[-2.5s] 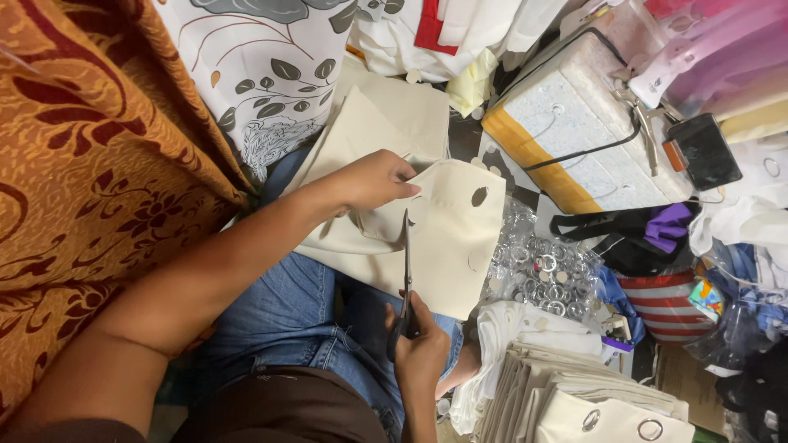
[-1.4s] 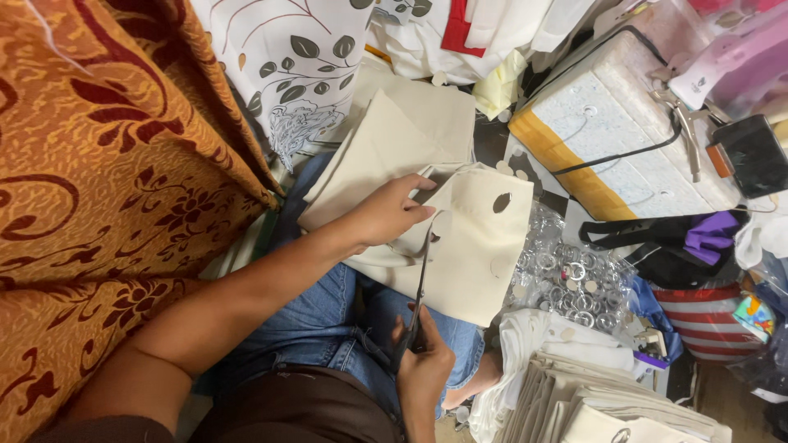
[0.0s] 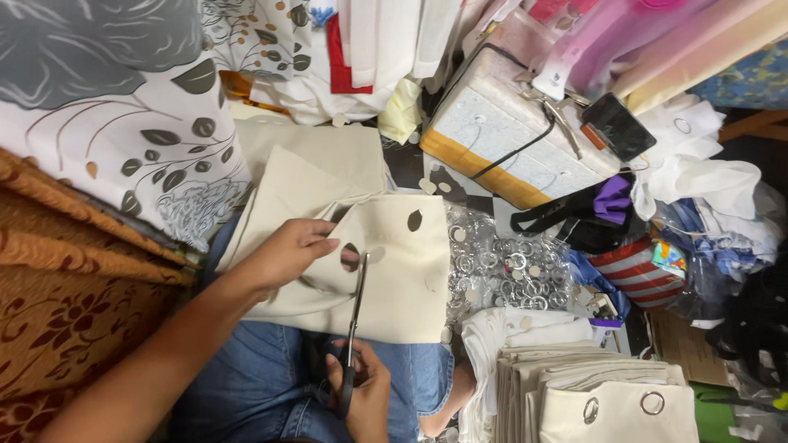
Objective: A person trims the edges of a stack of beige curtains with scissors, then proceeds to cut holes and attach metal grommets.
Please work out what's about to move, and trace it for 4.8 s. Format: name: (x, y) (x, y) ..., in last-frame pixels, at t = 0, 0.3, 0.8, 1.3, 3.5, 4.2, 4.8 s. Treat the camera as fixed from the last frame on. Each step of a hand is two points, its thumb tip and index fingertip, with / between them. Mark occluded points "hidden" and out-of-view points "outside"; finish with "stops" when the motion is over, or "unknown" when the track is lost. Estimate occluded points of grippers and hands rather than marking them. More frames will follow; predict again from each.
black-handled scissors: (352, 332) (421, 328) (454, 329) (441, 323) (451, 319) hidden hidden
beige curtain panel: (357, 265) (358, 259) (334, 253) (320, 254) (331, 272) (348, 279) (348, 260)
left hand: (338, 243)/(348, 235) (354, 239)/(357, 224) (314, 183)/(320, 175) (294, 177)/(268, 155) unknown
right hand: (329, 357)/(333, 346) (401, 324)/(409, 316) (451, 338)/(463, 324) (449, 293)/(452, 290) (439, 229)/(439, 212) (447, 277)/(479, 266) (388, 360)/(422, 335)

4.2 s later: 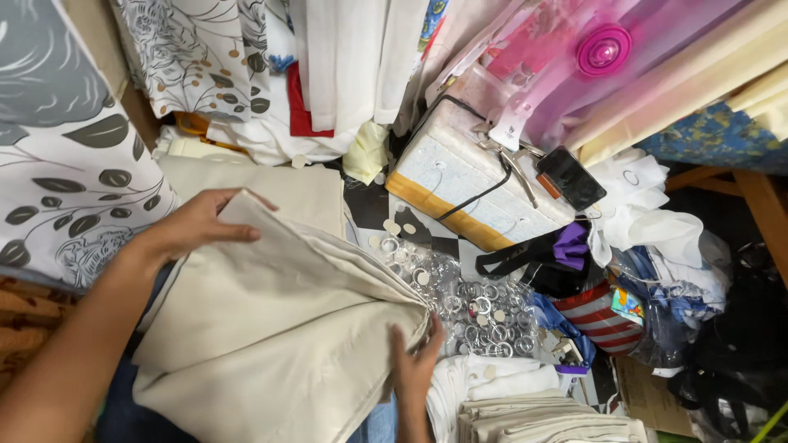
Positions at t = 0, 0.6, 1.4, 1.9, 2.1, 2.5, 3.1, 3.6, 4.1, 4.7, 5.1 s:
black-handled scissors: hidden hidden hidden hidden hidden (468, 349) (274, 395) (249, 399) (257, 398) (247, 399) (250, 397)
beige curtain panel: (283, 332) (288, 309) (286, 320) (277, 321) (283, 317) (292, 318) (281, 322) (286, 341) (285, 321) (280, 330) (283, 329)
left hand: (261, 233)/(274, 204) (264, 204)/(256, 187) (180, 238)/(163, 212) (195, 257)/(190, 223) (209, 252)/(207, 240) (217, 253)/(217, 230) (223, 268)/(220, 227) (219, 287)/(224, 266) (221, 282)/(214, 236) (216, 286)/(219, 248) (213, 289)/(217, 254)
right hand: (394, 328)/(430, 314) (330, 419)/(371, 390) (421, 360)/(422, 354) (404, 419)/(404, 401) (412, 416)/(412, 394) (447, 372)/(447, 354) (298, 428)/(254, 433) (251, 426)/(229, 437) (260, 421)/(239, 434) (242, 425)/(227, 436) (240, 425)/(233, 435)

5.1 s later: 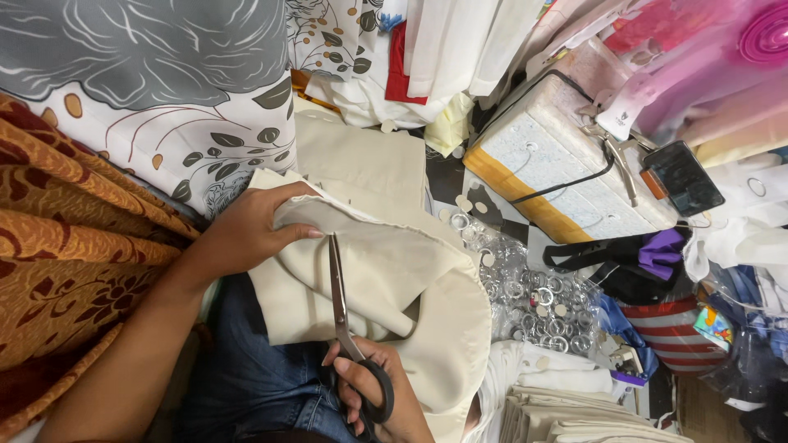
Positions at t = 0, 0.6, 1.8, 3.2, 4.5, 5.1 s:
black-handled scissors: (343, 335) (343, 336) (343, 344) (346, 333) (371, 338) (389, 350)
beige curtain panel: (376, 281) (371, 280) (372, 288) (375, 280) (354, 280) (358, 280)
left hand: (321, 233)/(324, 202) (308, 228)/(317, 228) (312, 221)/(325, 220) (325, 203)/(339, 196) (325, 212)/(342, 206) (331, 226)/(342, 228)
right hand: (333, 357)/(325, 365) (332, 361)/(325, 367) (331, 368)/(311, 357) (331, 354)/(318, 339) (358, 367)/(346, 349) (374, 379)/(366, 352)

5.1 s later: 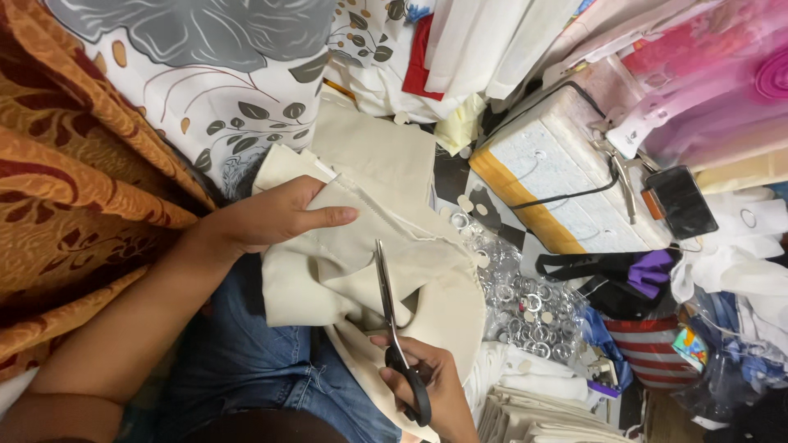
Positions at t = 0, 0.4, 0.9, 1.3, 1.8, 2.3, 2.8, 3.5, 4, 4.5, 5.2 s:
black-handled scissors: (395, 342) (413, 342) (431, 345) (439, 341) (452, 343) (462, 341) (473, 353) (476, 354) (485, 339) (492, 319) (488, 320)
beige curtain panel: (376, 271) (373, 273) (377, 273) (377, 274) (367, 278) (365, 280) (375, 280) (373, 281) (372, 284) (369, 285) (365, 288)
left hand: (357, 214)/(364, 218) (362, 227)/(356, 239) (371, 239)/(378, 247) (375, 247)/(393, 246) (385, 255)/(406, 246) (391, 259)/(416, 247) (399, 276)/(420, 270) (402, 290)/(394, 290) (413, 260)/(422, 258) (414, 249)/(401, 257) (406, 241)/(421, 234)
right hand: (379, 368)/(372, 342) (409, 383)/(397, 356) (426, 388)/(415, 364) (438, 385)/(430, 365) (457, 389)/(437, 360) (471, 385)/(452, 367) (485, 397)/(463, 368) (494, 395)/(478, 370) (501, 381)/(497, 336) (548, 370)/(506, 311) (515, 361)/(501, 313)

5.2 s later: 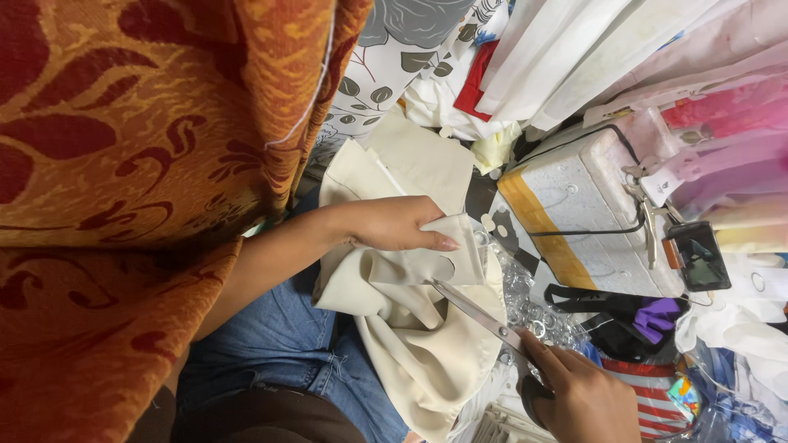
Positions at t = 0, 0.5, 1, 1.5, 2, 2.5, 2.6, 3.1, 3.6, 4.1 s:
black-handled scissors: (510, 336) (509, 332) (493, 332) (475, 342) (455, 362) (446, 364) (444, 359) (432, 356) (418, 354) (408, 355)
beige curtain panel: (406, 285) (407, 286) (413, 281) (416, 278) (422, 282) (424, 281) stops
left hand: (455, 247)/(466, 243) (457, 248)/(467, 247) (451, 239)/(450, 243) (446, 244)/(454, 243) (435, 259)/(443, 266) (437, 271)/(444, 277) (438, 271)/(445, 277) (437, 278)/(447, 286) (437, 281)/(446, 271) (433, 281)/(440, 279)
right hand: (531, 380)/(525, 331) (534, 374)/(525, 330) (509, 365)/(508, 333) (480, 371)/(484, 342) (451, 386)/(464, 359) (440, 389)/(455, 365) (436, 387)/(453, 365) (418, 384)/(437, 362) (398, 376)/(422, 358) (391, 373)/(412, 353)

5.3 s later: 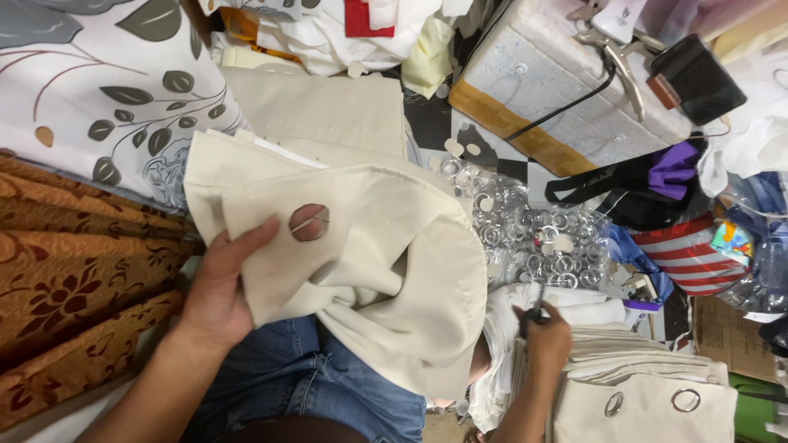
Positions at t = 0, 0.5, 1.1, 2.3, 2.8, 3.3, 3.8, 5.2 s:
black-handled scissors: (537, 313) (513, 323) (486, 336) (413, 357) (413, 342) (419, 327) (422, 322) (424, 317)
beige curtain panel: (345, 246) (346, 228) (351, 251) (343, 251) (353, 253) (353, 245) stops
left hand: (275, 221)/(297, 197) (238, 120)/(224, 61) (376, 219)/(393, 192) (384, 238)/(390, 212) (384, 237)/(390, 219) (379, 221)/(407, 209) (367, 204)/(405, 213) (376, 208)/(417, 200)
right hand: (512, 306)/(535, 302) (461, 314)/(465, 300) (466, 346)/(476, 325) (419, 405)/(390, 368) (428, 369)/(392, 360) (425, 354)/(400, 351) (427, 345)/(404, 347) (429, 341)/(408, 348)

